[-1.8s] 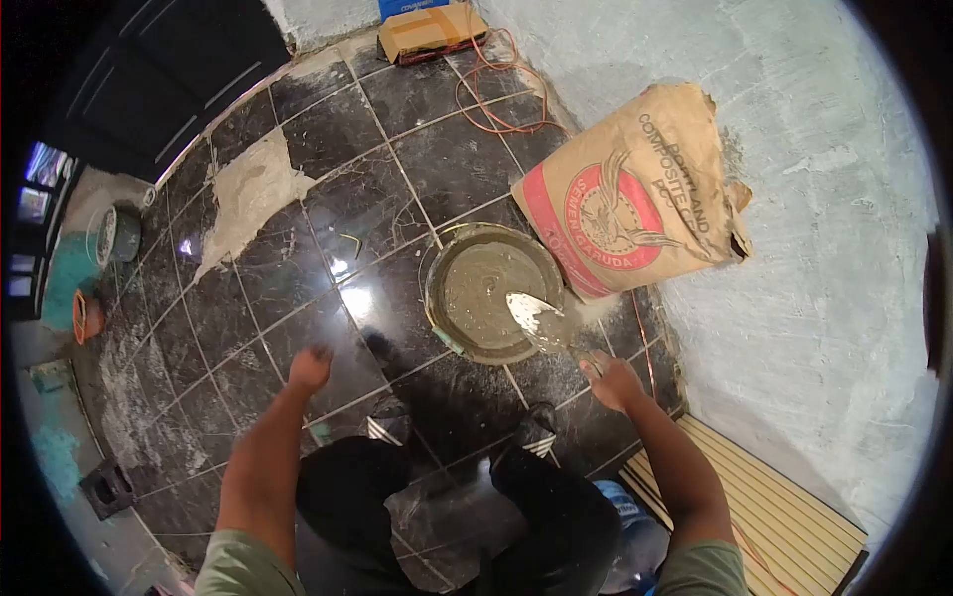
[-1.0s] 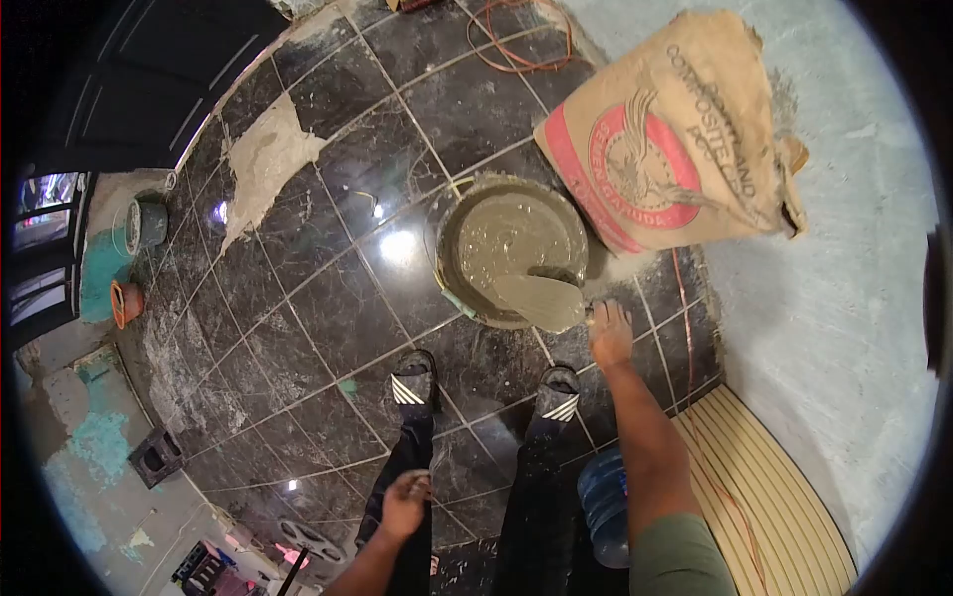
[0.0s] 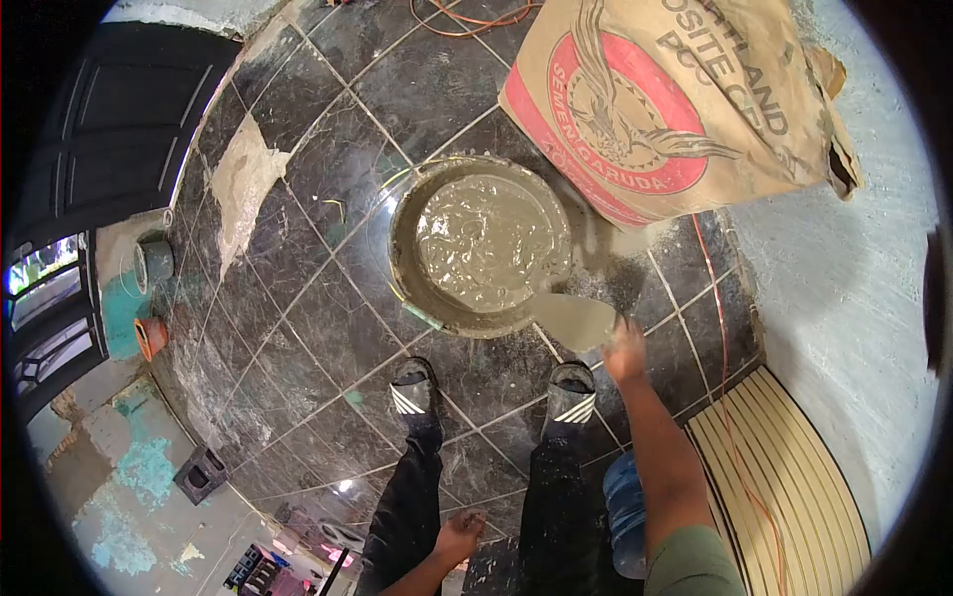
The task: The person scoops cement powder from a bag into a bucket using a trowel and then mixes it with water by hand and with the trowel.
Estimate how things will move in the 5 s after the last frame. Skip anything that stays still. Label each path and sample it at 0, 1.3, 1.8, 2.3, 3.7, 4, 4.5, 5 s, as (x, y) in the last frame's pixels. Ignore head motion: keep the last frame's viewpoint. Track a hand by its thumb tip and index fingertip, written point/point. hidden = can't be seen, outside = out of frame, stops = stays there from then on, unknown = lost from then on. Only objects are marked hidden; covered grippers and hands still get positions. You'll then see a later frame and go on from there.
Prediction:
metal trowel with wooden handle: (582, 323) (505, 224) (451, 329) (475, 280) hidden hidden hidden hidden
left hand: (482, 519)/(482, 519) (404, 519)/(413, 514) (339, 507)/(352, 504) (364, 516)/(378, 513) (268, 431)/(272, 422) (825, 51)/outside (787, 51)/(776, 7) (863, 147)/(829, 67)
right hand: (606, 339)/(614, 320) (552, 263)/(560, 257) (457, 327)/(482, 344) (496, 367)/(514, 332) unknown

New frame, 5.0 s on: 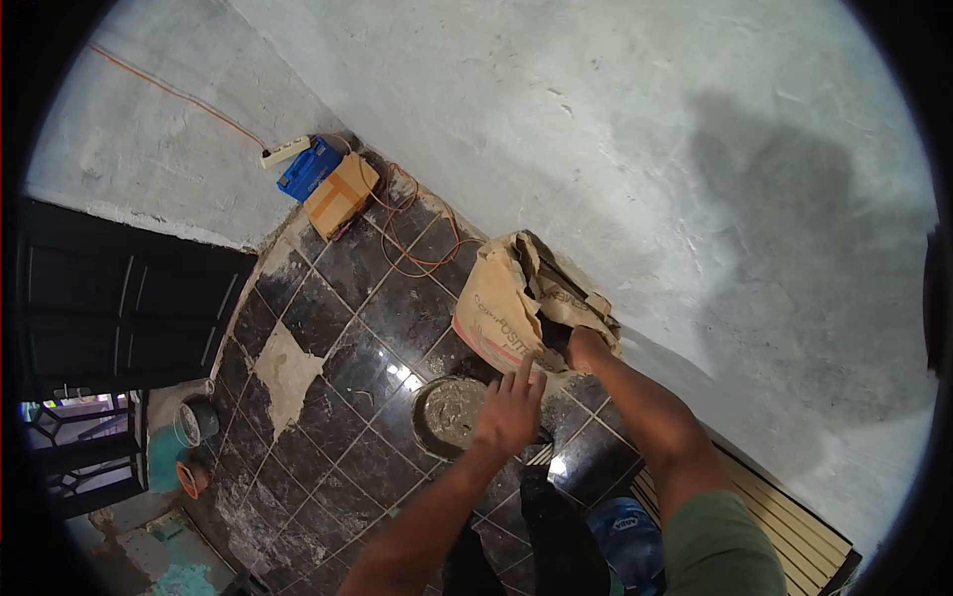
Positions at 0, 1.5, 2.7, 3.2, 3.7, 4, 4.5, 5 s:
metal trowel with wooden handle: hidden (570, 343) (469, 448) (446, 432) (465, 427) (434, 445) (431, 434) (435, 431)
left hand: (534, 407)/(536, 374) (430, 567)/(417, 562) outside/(369, 590) outside (411, 561)/(405, 553) (399, 503)/(393, 494) (409, 430)/(402, 422) (405, 432)/(415, 427)
right hand: (574, 358)/(578, 352) (584, 359)/(588, 370) (495, 482)/(499, 479) (474, 459)/(474, 447) (495, 446)/(489, 432) (444, 451)/(447, 439) (437, 421)/(442, 426) (442, 425)/(444, 430)

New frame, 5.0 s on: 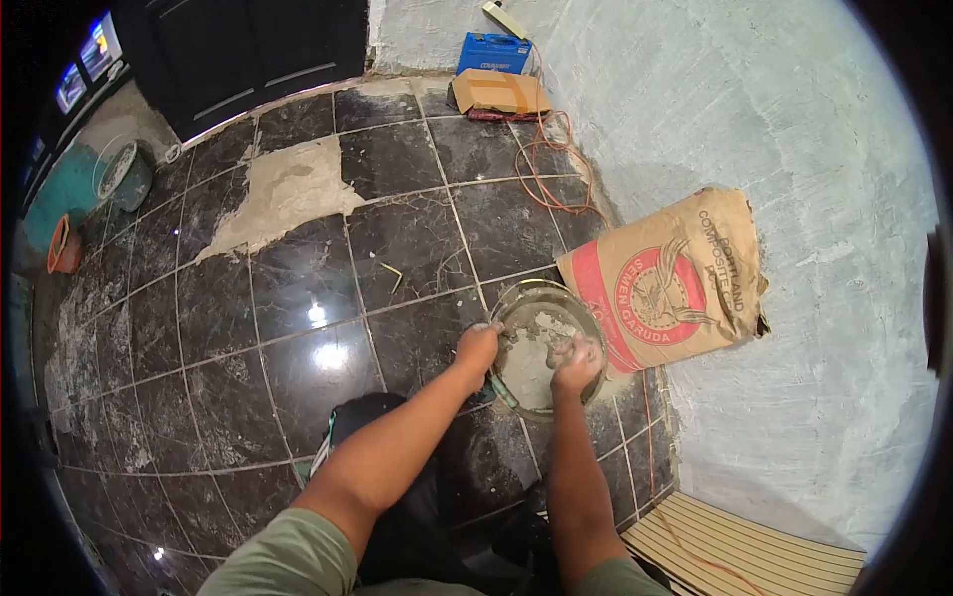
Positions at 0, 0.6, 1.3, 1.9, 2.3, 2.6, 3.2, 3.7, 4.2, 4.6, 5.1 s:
metal trowel with wooden handle: (555, 340) (552, 343) (575, 352) (586, 360) (565, 329) (585, 358) (579, 362) (547, 348) (565, 351) (586, 359) (576, 367)
right hand: (581, 331)/(574, 342) (572, 334)/(568, 336) (609, 344)/(605, 346) (609, 349)/(604, 355) (591, 323)/(590, 324) (629, 348)/(623, 348) (611, 349)/(606, 355) (560, 334)/(558, 340) (589, 339)/(587, 343) (638, 352)/(630, 357) (604, 357)/(598, 362)

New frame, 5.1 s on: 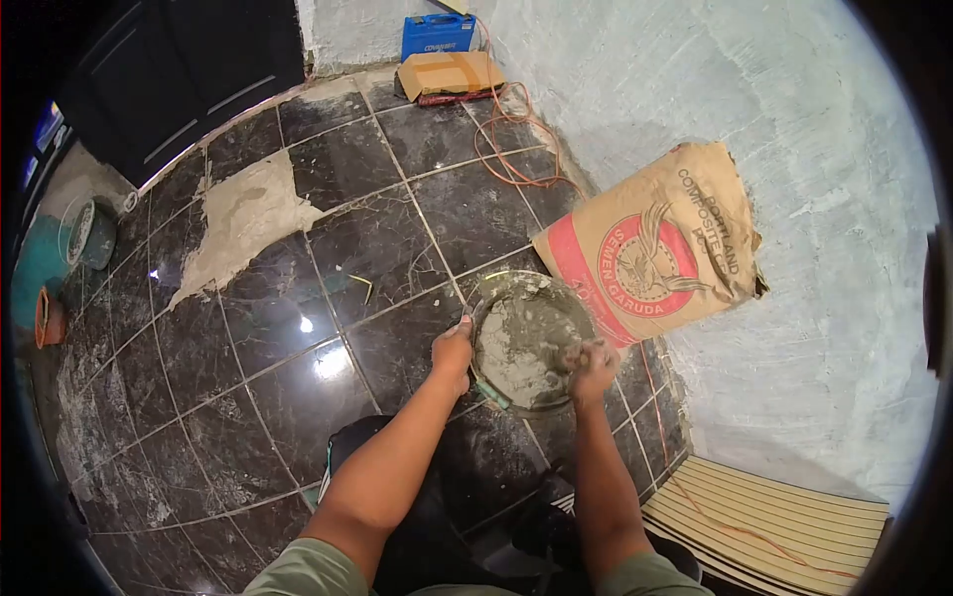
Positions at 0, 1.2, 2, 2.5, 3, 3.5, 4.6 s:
metal trowel with wooden handle: (566, 358) (552, 373) (553, 349) (552, 301) (564, 372) (564, 369) (542, 350)
right hand: (594, 343)/(588, 349) (576, 360)/(571, 367) (578, 327)/(575, 331) (593, 288)/(591, 289) (618, 351)/(609, 352) (639, 360)/(634, 368) (536, 343)/(537, 347)

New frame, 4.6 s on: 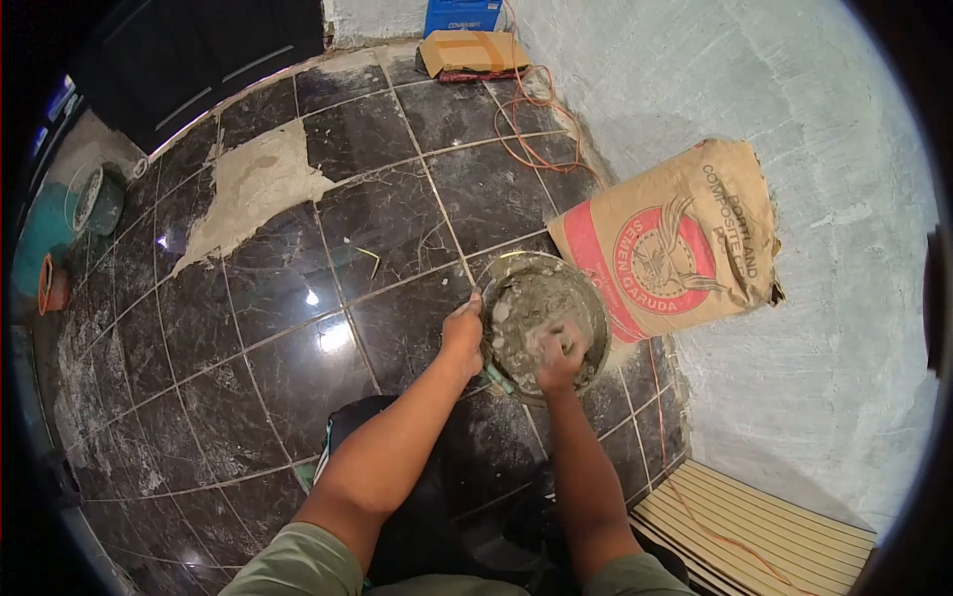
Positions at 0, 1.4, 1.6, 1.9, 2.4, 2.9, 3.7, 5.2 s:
metal trowel with wooden handle: (551, 338) (564, 332) (578, 361) (553, 277) (569, 296) (594, 352) (550, 426) (565, 370)
round bucket of cement mix: (543, 326) (541, 326) (542, 326) (540, 326) (540, 329) (534, 330) (542, 356) (545, 357)
left hand: (476, 294)/(488, 297) (479, 298)/(487, 302) (479, 298)/(485, 303) (478, 301)/(485, 303) (480, 300)/(484, 308) (478, 307)/(485, 303) (487, 314)/(495, 306) (481, 325)/(478, 325)
right hand: (545, 331)/(546, 334) (598, 316)/(592, 320) (620, 344)/(614, 348) (587, 260)/(585, 266) (580, 304)/(580, 302) (613, 371)/(611, 360) (554, 423)/(551, 435) (563, 355)/(568, 368)

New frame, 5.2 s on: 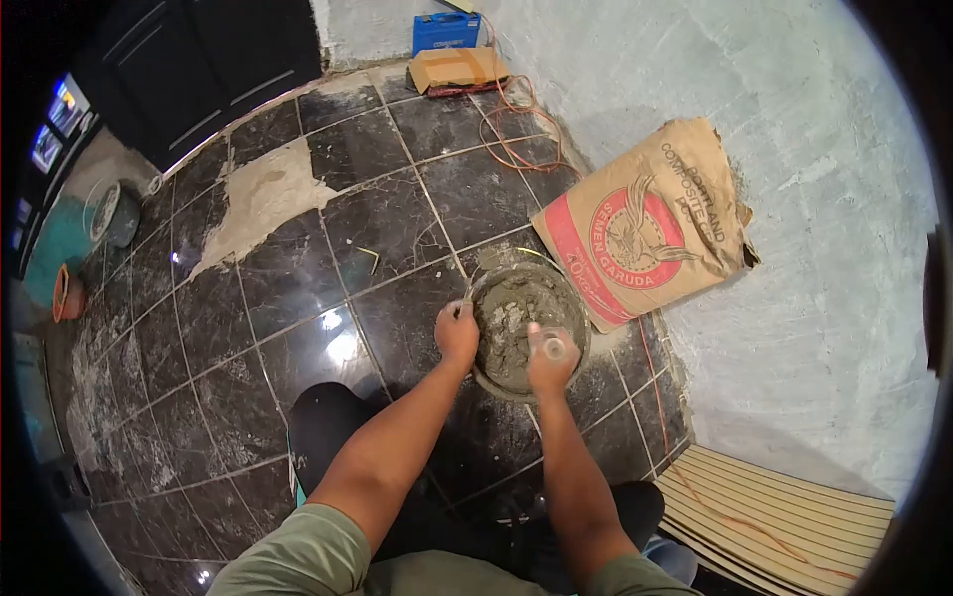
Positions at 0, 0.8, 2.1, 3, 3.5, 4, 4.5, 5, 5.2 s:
metal trowel with wooden handle: (542, 337) (558, 343) (561, 348) (544, 294) (573, 293) (578, 343) (556, 343) (553, 306) (548, 298)
left hand: (466, 303)/(465, 305) (460, 322)/(457, 323) stops
right hand: (539, 323)/(545, 336) (601, 324)/(590, 331) (595, 330)/(590, 334) (587, 293)/(580, 298) (653, 301)/(640, 301) (614, 320)/(611, 325) (580, 324)/(577, 330) (556, 300)/(561, 305) (581, 273)/(587, 279)

